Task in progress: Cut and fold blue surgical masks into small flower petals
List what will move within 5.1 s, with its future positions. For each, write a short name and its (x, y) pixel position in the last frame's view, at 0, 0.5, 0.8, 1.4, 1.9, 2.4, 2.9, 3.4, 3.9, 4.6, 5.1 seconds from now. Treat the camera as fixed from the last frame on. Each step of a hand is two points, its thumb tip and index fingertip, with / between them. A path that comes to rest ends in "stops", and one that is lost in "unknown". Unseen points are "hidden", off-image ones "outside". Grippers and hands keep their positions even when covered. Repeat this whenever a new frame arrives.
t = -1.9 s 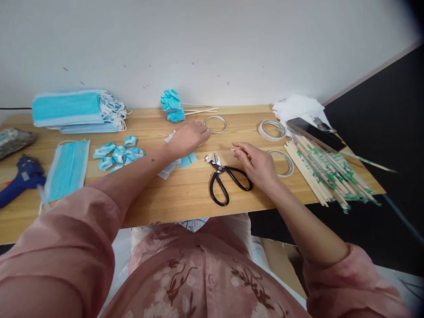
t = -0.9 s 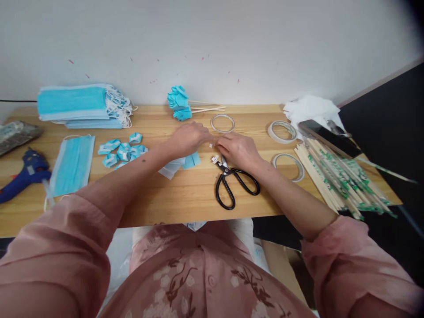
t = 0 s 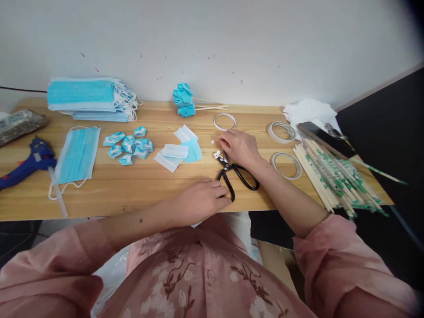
small white tape piece: hidden hidden hidden hidden (235, 146) (236, 146) (240, 139) (231, 137) (223, 137) (223, 137) (220, 141)
left hand: (223, 205)/(224, 205) (223, 204)/(226, 204) (224, 203)/(225, 202) (216, 176)/(216, 182) (217, 182)/(214, 185) stops
right hand: (222, 140)/(220, 142) (219, 141)/(217, 144) (231, 137)/(223, 132) (252, 143)/(242, 139) (238, 144)/(239, 151) (241, 148)/(239, 152) (245, 140)/(243, 143) (235, 137)/(233, 141) (227, 136)/(219, 134) (227, 135)/(224, 138) (223, 141)/(221, 144)

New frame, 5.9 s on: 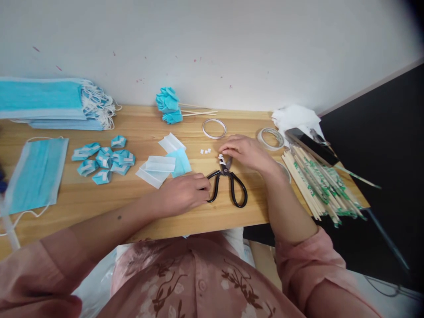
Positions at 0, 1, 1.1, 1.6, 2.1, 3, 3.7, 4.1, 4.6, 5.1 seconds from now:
black-handled scissors: (226, 182) (227, 182) (226, 181) (229, 183) (228, 184) (226, 184) (224, 188) (207, 194) stops
short white tape strip: hidden hidden hidden hidden hidden hidden (225, 163) (220, 164) (200, 172) (200, 174)
left hand: (210, 198)/(204, 201) (209, 196)/(203, 200) (209, 196)/(203, 200) (208, 197)/(202, 202) (209, 198)/(203, 201) (207, 197)/(204, 202) (210, 202)/(205, 204) (212, 196)/(210, 198) (203, 174)/(197, 180) (201, 174)/(196, 180)
right hand: (223, 150)/(218, 155) (223, 151)/(224, 153) (224, 149)/(225, 152) (221, 147)/(218, 149) (219, 149)/(217, 150) (231, 150)/(229, 153) (229, 160)/(227, 162) (225, 163)/(224, 164) (208, 176)/(198, 179) (203, 172)/(202, 174)

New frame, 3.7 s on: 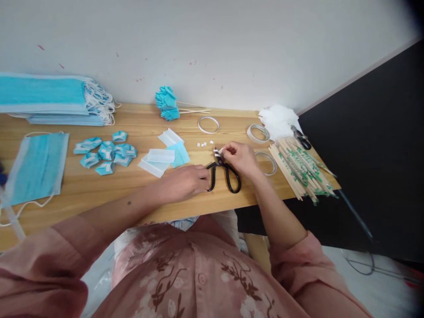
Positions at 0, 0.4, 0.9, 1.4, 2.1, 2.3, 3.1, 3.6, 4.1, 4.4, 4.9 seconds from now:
black-handled scissors: (222, 171) (208, 174) stops
short white tape strip: (221, 155) (217, 152) (200, 158) (200, 160) (198, 161) (202, 155) (196, 152) (204, 150) (198, 152) (196, 150) (195, 154)
left hand: (209, 188)/(205, 191) (211, 179)/(210, 183) (204, 158)/(198, 167) (202, 159)/(197, 167) (201, 157)/(195, 160) (202, 157)/(198, 162) (195, 159)/(192, 161) (199, 158)/(196, 152) (200, 157)/(197, 158) (195, 156)/(192, 158) (193, 157)/(193, 160)
right hand: (224, 152)/(223, 154) (222, 150)/(220, 153) (208, 162)/(199, 165) (203, 159)/(202, 161) (199, 159)/(203, 163) (202, 154)/(205, 157) (207, 149)/(210, 142) (205, 149)/(206, 141) (199, 151)/(200, 143) (204, 149)/(205, 138) (200, 154)/(195, 156)

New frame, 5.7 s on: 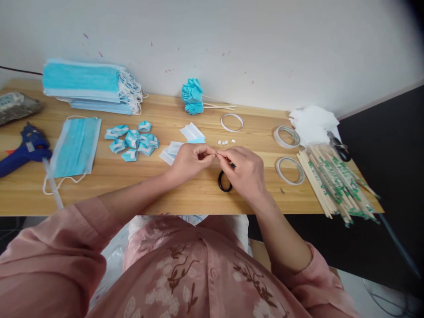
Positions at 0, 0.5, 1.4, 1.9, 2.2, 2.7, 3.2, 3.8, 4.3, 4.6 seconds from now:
left hand: (211, 157)/(214, 161) (210, 157)/(213, 160) (213, 156)/(216, 161) (213, 155)/(216, 161) (214, 154)/(217, 160) (216, 144)/(211, 153) (218, 152)/(216, 155) (216, 148)/(215, 155) (220, 153)/(213, 154) (218, 154)/(213, 154)
right hand: (221, 155)/(216, 159) (223, 156)/(214, 158) (223, 156)/(216, 159) (222, 156)/(215, 158) (224, 155)/(216, 159) (226, 154)/(222, 140) (225, 153)/(218, 152) (228, 152)/(226, 154) (225, 154)/(222, 154) (224, 154)/(222, 152)

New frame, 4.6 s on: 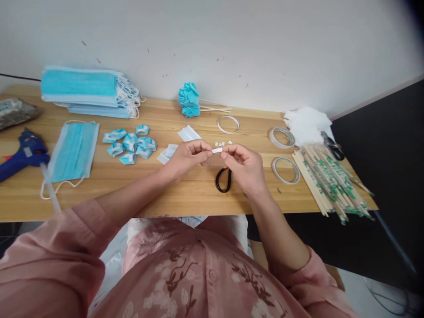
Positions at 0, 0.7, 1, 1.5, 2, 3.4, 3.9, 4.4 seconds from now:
short white tape strip: (217, 150) (216, 151) (217, 150) (214, 156) (215, 154) (212, 149) (222, 150) (247, 148)
left hand: (214, 155)/(210, 155) (212, 155)/(208, 157) (216, 156)/(210, 157) (217, 153)/(210, 153) (210, 156)/(209, 160) (211, 151)/(206, 154) (211, 147)/(204, 151) (213, 147)/(204, 152)
right hand: (221, 155)/(219, 154) (227, 151)/(221, 148) (219, 155)/(220, 154) (218, 159)/(220, 161) (219, 159)/(217, 161) (217, 152)/(212, 156) (225, 151)/(225, 154) (253, 151)/(249, 153)

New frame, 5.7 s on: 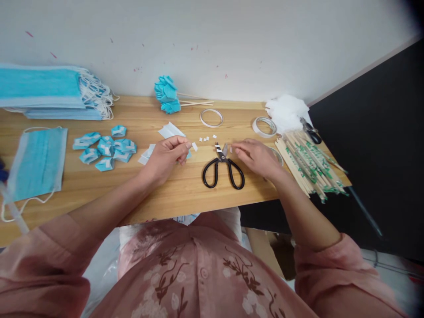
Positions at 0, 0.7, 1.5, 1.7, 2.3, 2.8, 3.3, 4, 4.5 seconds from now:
short white tape strip: (195, 146) (201, 157) (235, 150) (234, 149) (234, 149) (234, 149) (234, 149) hidden hidden
blue cut mask piece: (186, 155) (186, 155) (186, 155) (186, 155) (186, 155) (186, 155) (182, 150) (178, 139) (189, 147)
left hand: (197, 144)/(188, 150) (204, 155)/(196, 159) (201, 151)/(201, 152) (200, 151)/(201, 152) (200, 151)/(200, 152) (213, 216)/(192, 211) (190, 218)/(181, 222) (170, 136)/(176, 130) (171, 137)/(181, 137)
right hand: (239, 150)/(232, 148) (205, 157)/(202, 153) (236, 149)/(236, 141) (237, 147)/(235, 140) (243, 144)/(234, 130) (201, 151)/(206, 157) (187, 146)/(184, 137) (196, 140)/(178, 129) (198, 133)/(186, 126)

